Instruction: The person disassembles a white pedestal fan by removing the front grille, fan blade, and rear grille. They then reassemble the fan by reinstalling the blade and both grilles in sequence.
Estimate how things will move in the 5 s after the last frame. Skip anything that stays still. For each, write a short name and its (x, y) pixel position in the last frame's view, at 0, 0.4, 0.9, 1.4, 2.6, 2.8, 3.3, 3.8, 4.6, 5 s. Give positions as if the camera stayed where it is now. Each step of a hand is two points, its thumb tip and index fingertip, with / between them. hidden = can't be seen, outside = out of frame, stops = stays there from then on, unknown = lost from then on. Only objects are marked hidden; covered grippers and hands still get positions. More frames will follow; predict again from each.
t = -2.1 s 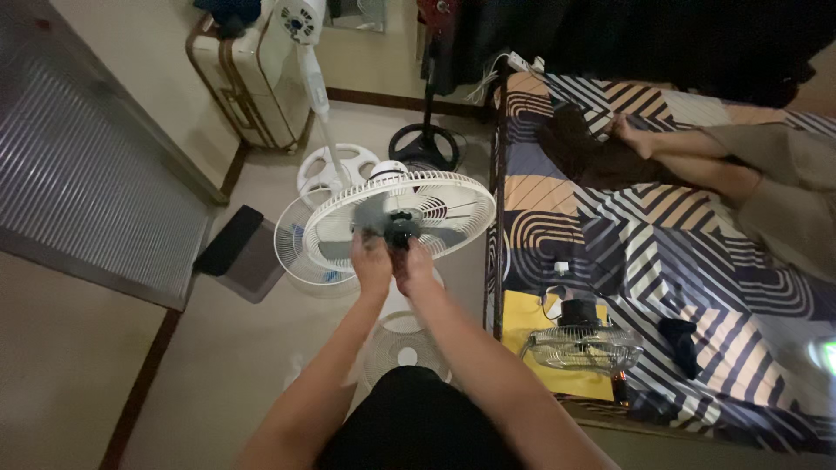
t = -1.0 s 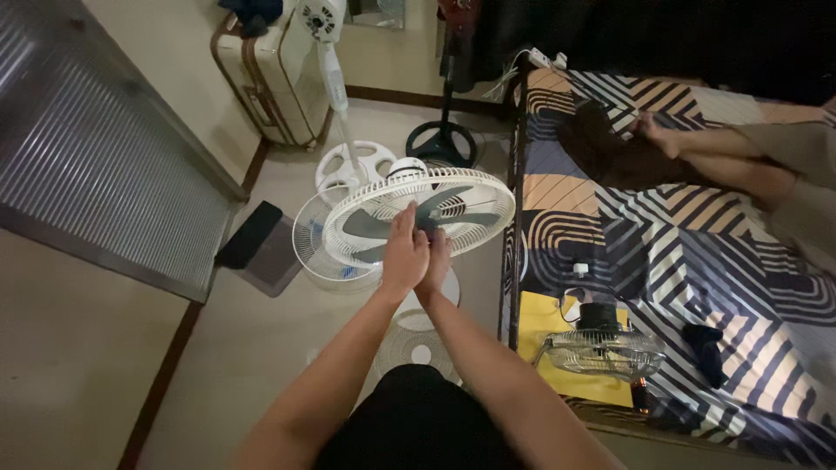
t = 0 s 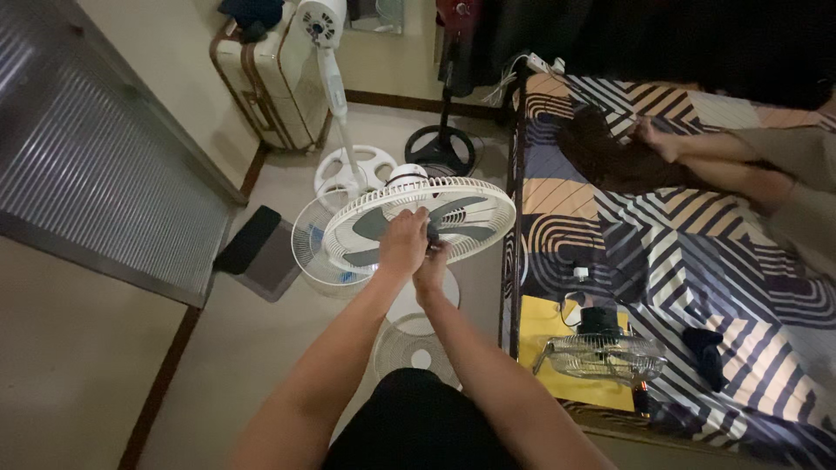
gray fan blade: (426, 227) (429, 226) (426, 226) (430, 225) (419, 229) (418, 225) (421, 232) (415, 231) (423, 207) (423, 207)
left hand: (425, 223)/(424, 214) (427, 220)/(425, 214) (426, 220)/(425, 212) (425, 218)/(425, 206) (404, 247)/(402, 245) (388, 260)/(390, 257) (388, 246)/(373, 229) (379, 261)/(363, 237) (406, 393)/(407, 391) (401, 383)/(400, 382)
right hand: (414, 240)/(428, 239) (427, 234)/(417, 238) (430, 232)/(411, 229) (413, 238)/(433, 232) (438, 243)/(420, 251) (441, 245)/(424, 254) (436, 265)/(445, 264) (429, 299)/(439, 297) (428, 381)/(426, 387) (418, 412)/(422, 409)

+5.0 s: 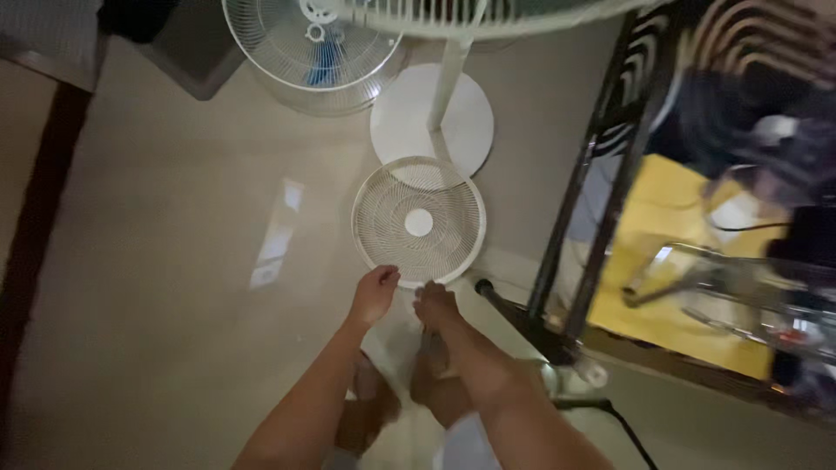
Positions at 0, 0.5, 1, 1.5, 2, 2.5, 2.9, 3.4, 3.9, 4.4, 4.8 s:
white plastic front grille: (418, 222) (418, 222) (411, 209) (418, 264) (499, 135) (584, 58) (584, 10) outside outside outside outside
left hand: (397, 274)/(395, 270) (380, 292)/(381, 287) (388, 302)/(388, 293) (330, 302)/(279, 238) (373, 299)/(300, 157) unknown
right hand: (416, 303)/(421, 297) (422, 295)/(419, 275) (422, 262)/(411, 247) (467, 224)/(434, 205) (821, 32)/outside outside (745, 25)/(669, 15) (655, 35)/(595, 38) outside outside outside

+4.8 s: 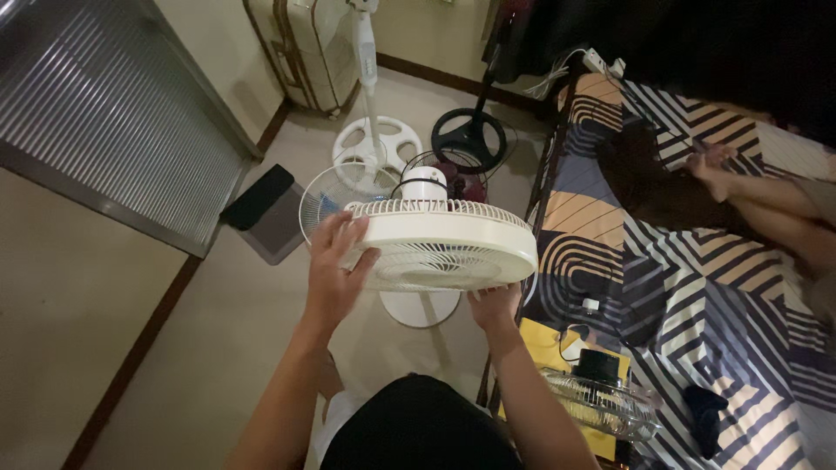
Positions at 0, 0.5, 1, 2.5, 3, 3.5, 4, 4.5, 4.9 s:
white plastic front grille: (432, 253) (429, 251) (420, 250) (413, 244) (420, 247) (420, 247) (412, 242) stops
left hand: (378, 253)/(366, 220) (379, 254)/(365, 217) (375, 250)/(363, 215) (336, 236)/(323, 215) (356, 234)/(336, 210) (360, 228)/(342, 202) (354, 228)/(342, 198) (324, 231)/(311, 210) (287, 230)/(301, 234)
right hand: (515, 273)/(495, 263) (517, 225)/(527, 214) (434, 247)/(456, 210) (462, 238)/(499, 212) (412, 239)/(445, 202) (413, 233)/(445, 201) (389, 234)/(401, 192) (528, 231)/(521, 227) (541, 241)/(526, 238)

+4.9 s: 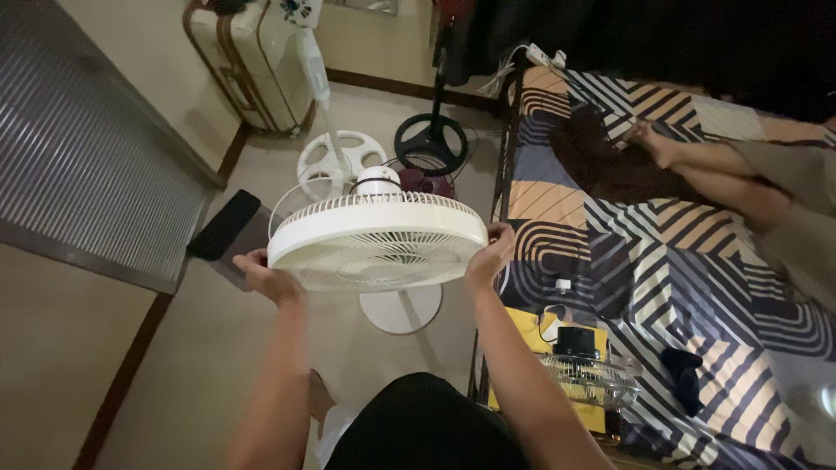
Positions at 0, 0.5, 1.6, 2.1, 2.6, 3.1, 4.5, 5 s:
left hand: (252, 252)/(268, 255) (268, 266)/(284, 251) (355, 282)/(329, 260) (322, 273)/(336, 249) (326, 274)/(337, 248) (264, 276)/(284, 264) (307, 221)/(319, 231) (290, 232)/(293, 223)
right hand: (504, 231)/(491, 231) (501, 254)/(485, 235) (454, 275)/(438, 259) (450, 267)/(436, 251) (433, 273)/(422, 257) (508, 269)/(489, 251) (390, 255)/(422, 220) (438, 234)/(456, 205)

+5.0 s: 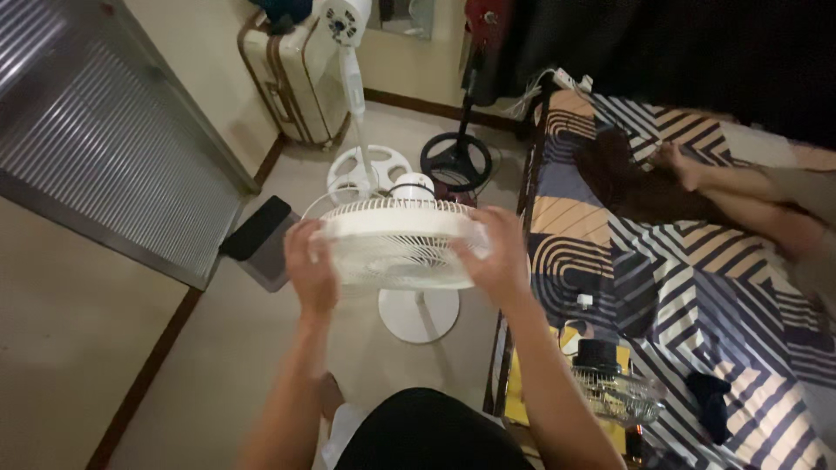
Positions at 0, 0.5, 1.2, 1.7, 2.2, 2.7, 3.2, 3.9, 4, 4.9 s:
white pedestal fan with solid round base: (411, 228) (412, 238) (434, 244) (483, 252) (480, 253) stops
white plastic front grille: (402, 249) (411, 258) (430, 264) (485, 271) (480, 273) (480, 278) (480, 278) (480, 278) (480, 278) hidden
left hand: (318, 238)/(321, 229) (289, 259)/(303, 249) (322, 266)/(341, 257) (377, 261)/(387, 257) (371, 265)/(376, 255) (346, 295)/(360, 295) (308, 303)/(321, 303) (278, 237)/(292, 240) (288, 229)/(299, 233) (304, 198)/(311, 203)
right hand: (457, 245)/(475, 219) (498, 257)/(513, 227) (515, 268)/(533, 250) (579, 283)/(595, 267) (574, 291)/(589, 274) (495, 339)/(491, 329) (360, 336)/(358, 333) (345, 236)/(341, 239) (347, 226)/(343, 230) (353, 222)/(350, 228)

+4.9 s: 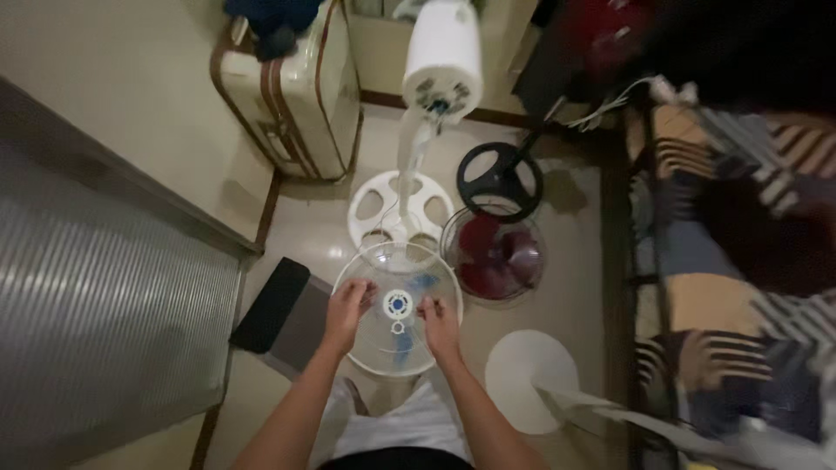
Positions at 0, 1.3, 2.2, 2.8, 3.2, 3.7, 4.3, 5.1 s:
white wire rear grille: (398, 304) (413, 295) (427, 256) (460, 176) (438, 159) (443, 150) (451, 115) (450, 122)
small white locking nut: (398, 328) (417, 311) (517, 305) (591, 277) (572, 219) (580, 191) (587, 169) (588, 164)
left hand: (360, 284)/(369, 286) (348, 298)/(348, 297) (303, 230)/(304, 223) (256, 145)/(262, 147) (267, 152)/(271, 156) (287, 142)/(302, 145) (300, 114)/(303, 109) (303, 122)/(307, 122)
right hand: (428, 300)/(422, 304) (411, 318)/(423, 304) (518, 299)/(520, 296) (603, 266)/(593, 268) (589, 215)/(579, 214) (594, 186)/(586, 188) (607, 163)/(595, 166) (604, 158)/(597, 160)

